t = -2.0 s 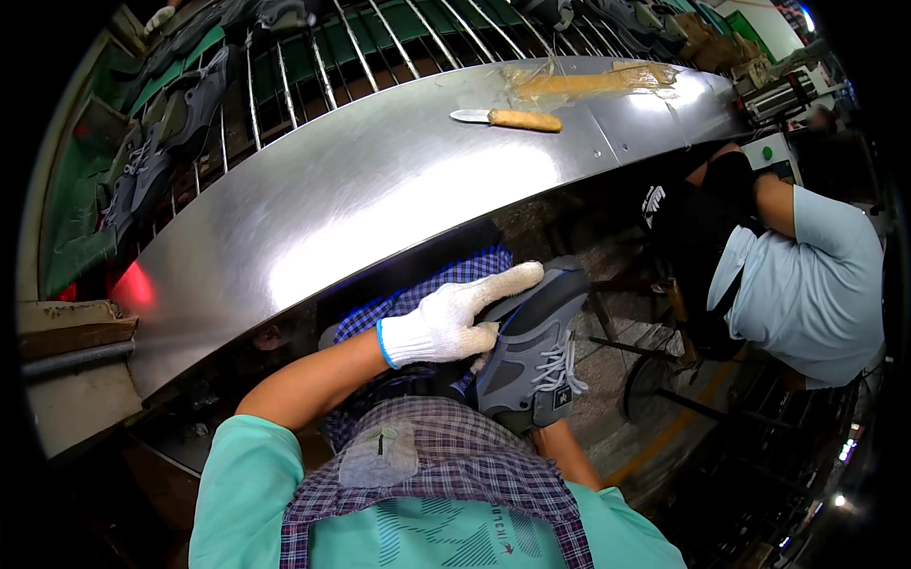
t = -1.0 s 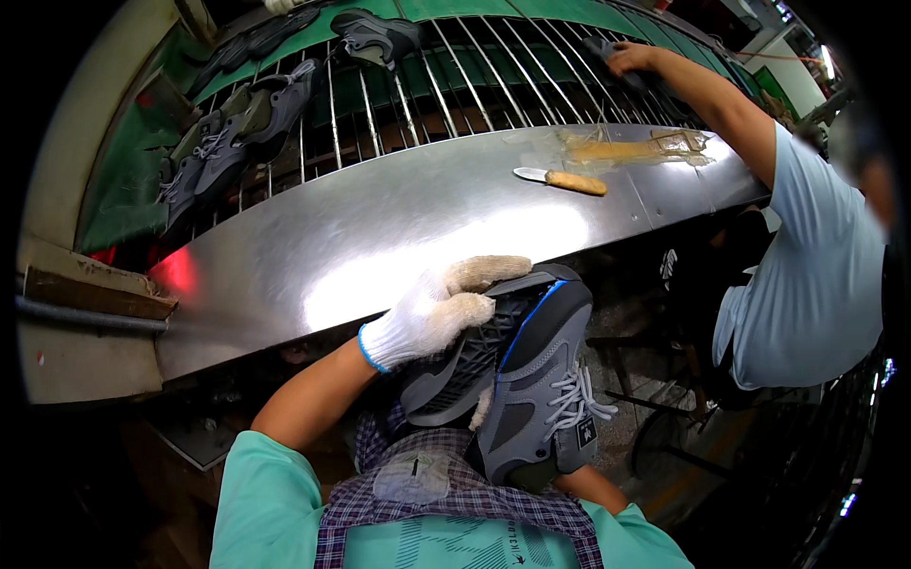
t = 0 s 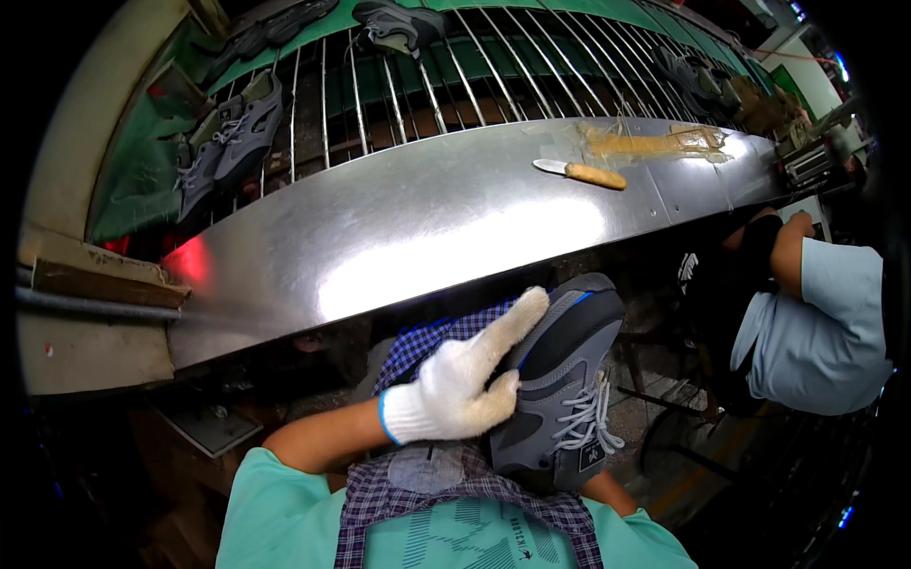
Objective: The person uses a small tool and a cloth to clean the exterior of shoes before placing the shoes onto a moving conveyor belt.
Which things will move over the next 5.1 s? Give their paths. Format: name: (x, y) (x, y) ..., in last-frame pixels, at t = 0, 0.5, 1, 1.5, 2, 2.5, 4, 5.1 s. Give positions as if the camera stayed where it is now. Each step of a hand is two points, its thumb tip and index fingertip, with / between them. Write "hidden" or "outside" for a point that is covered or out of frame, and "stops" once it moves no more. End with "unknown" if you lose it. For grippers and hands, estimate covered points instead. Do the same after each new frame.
gray lace-up shoe: (558, 387) (439, 361) (436, 365) (434, 367) (436, 386) (437, 383) (438, 384) (428, 373)
dark gray rubber sole: (534, 320) (509, 343) (480, 325) (498, 362) (497, 369) (502, 392) (474, 347) (484, 381)
left hand: (508, 386)/(524, 290) (438, 321)/(438, 251) (435, 332)/(428, 272) (441, 326)/(427, 268) (451, 283)/(453, 273) (446, 261)/(438, 276) (441, 284)/(429, 279) (374, 244)/(401, 231)
right hand: (544, 383)/(509, 377) (478, 427)/(497, 357) (487, 340)/(483, 293) (442, 258)/(453, 264) (500, 415)/(506, 326) (487, 324)/(481, 294) (517, 399)/(491, 377) (443, 289)/(438, 255)

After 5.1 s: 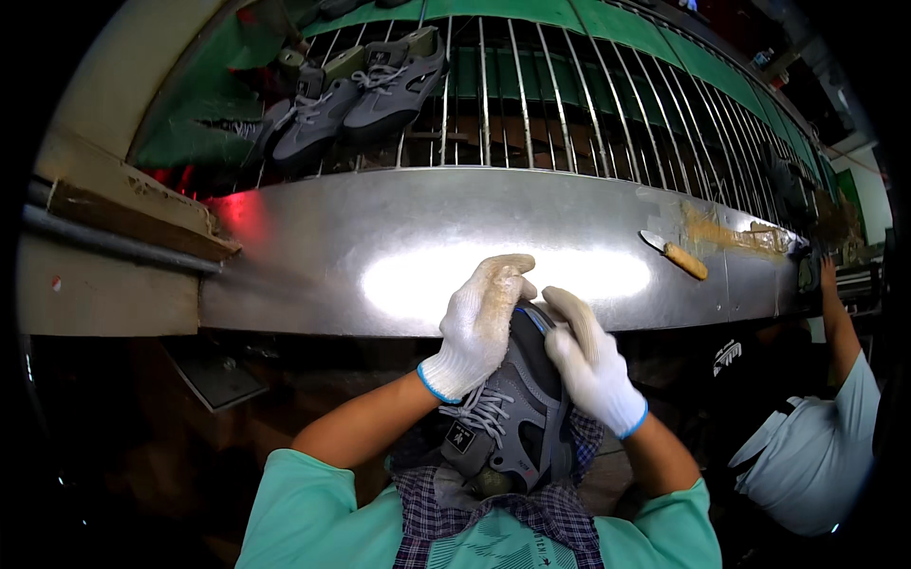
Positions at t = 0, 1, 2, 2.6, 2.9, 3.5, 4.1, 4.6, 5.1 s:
gray lace-up shoe: (515, 405) (509, 411) (592, 462) (580, 454) (578, 454) (585, 456) (545, 367) (591, 283) (477, 264)
dark gray rubber sole: (564, 427) (563, 400) (587, 413) (579, 407) (573, 407) (593, 413) (563, 303) (685, 263) (586, 263)
left hand: (506, 272)/(527, 262) (513, 270)/(529, 264) (551, 465)/(568, 396) (559, 421)/(579, 385) (548, 428)/(578, 394) (521, 455)/(567, 423) (468, 401)/(499, 295) (577, 366)/(559, 204) (483, 344)/(414, 203)
right hand: (553, 333)/(551, 294) (513, 288)/(517, 293) (688, 392)/(668, 373) (669, 395)/(649, 379) (663, 382)/(643, 372) (678, 381)/(650, 373) (737, 355)/(699, 370) (662, 310)/(646, 168) (589, 198)/(557, 149)

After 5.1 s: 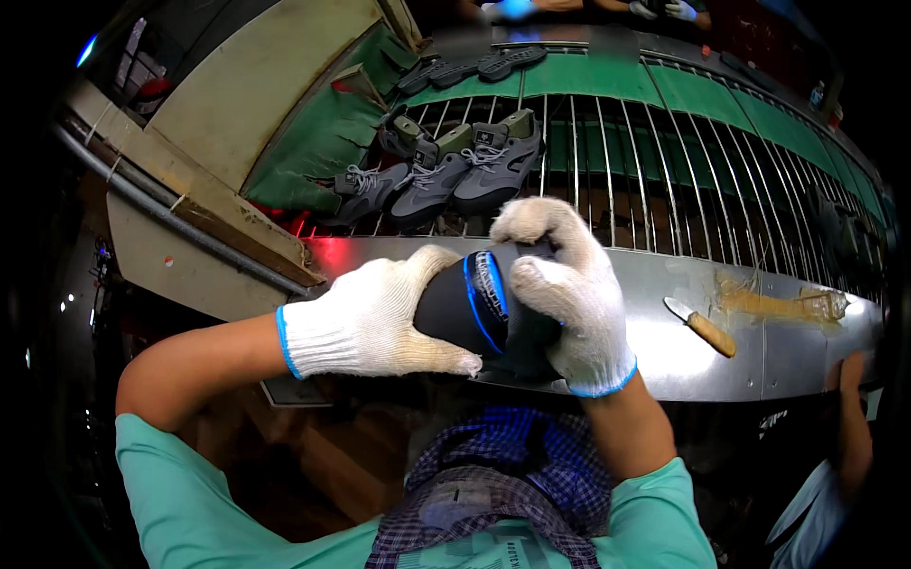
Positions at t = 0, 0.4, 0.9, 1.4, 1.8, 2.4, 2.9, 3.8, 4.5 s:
gray lace-up shoe: (463, 310) (463, 314) (527, 302) (612, 314) (574, 271) (560, 273) (581, 318) (538, 428) (658, 136)
dark gray rubber sole: (530, 313) (534, 278) (572, 281) (642, 307) (627, 243) (606, 236) (641, 316) (571, 463) (668, 140)
left hand: (468, 371)/(443, 266) (464, 369)/(423, 281) (513, 369)/(457, 278) (574, 392)/(535, 293) (564, 301)/(506, 222) (557, 286)/(499, 215) (546, 393)/(537, 276) (487, 503)/(503, 495) (409, 321)/(398, 300)
right hand: (524, 264)/(516, 228) (569, 249)/(529, 211) (554, 252)/(544, 219) (626, 300)/(616, 267) (592, 184)/(568, 168) (587, 182)/(568, 154) (643, 374)/(638, 292) (572, 470)/(578, 432) (497, 305)/(503, 296)

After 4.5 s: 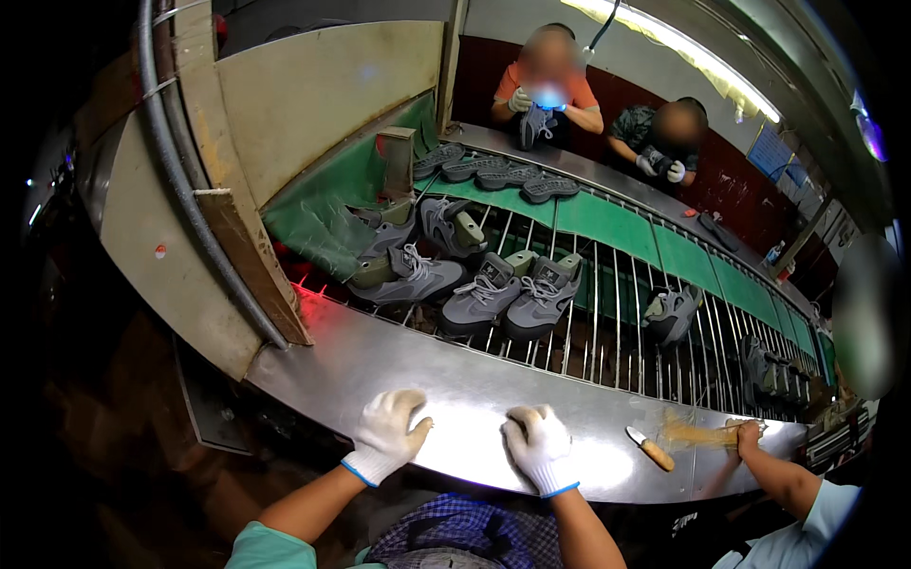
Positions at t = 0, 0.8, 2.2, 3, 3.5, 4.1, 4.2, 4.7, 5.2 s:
dark gray rubber sole: (436, 161) (436, 161) (436, 161) (441, 166) (447, 164) (360, 366) stops
dark gray rubber sole: (504, 176) (504, 176) (504, 176) (529, 202) (488, 319) (444, 399) stops
gray lace-up shoe upper: (481, 296) (481, 296) (481, 296) (481, 296) (481, 296) (481, 296) (481, 296) (485, 301) (523, 224)
left hand: (425, 424)/(417, 401) (421, 421)/(418, 405) (444, 197)/(445, 177) (432, 164)/(424, 169) (443, 156)/(441, 158) (354, 431)/(342, 416) (380, 441)/(366, 419) (453, 442)/(446, 418) (450, 440)/(442, 417)
right hand: (512, 424)/(516, 416) (518, 374)/(518, 370) (501, 201)/(508, 187) (547, 194)/(548, 198) (492, 408)/(495, 395) (475, 453)/(481, 428) (492, 425)/(500, 400) (490, 288)/(528, 270) (556, 201)/(560, 206)

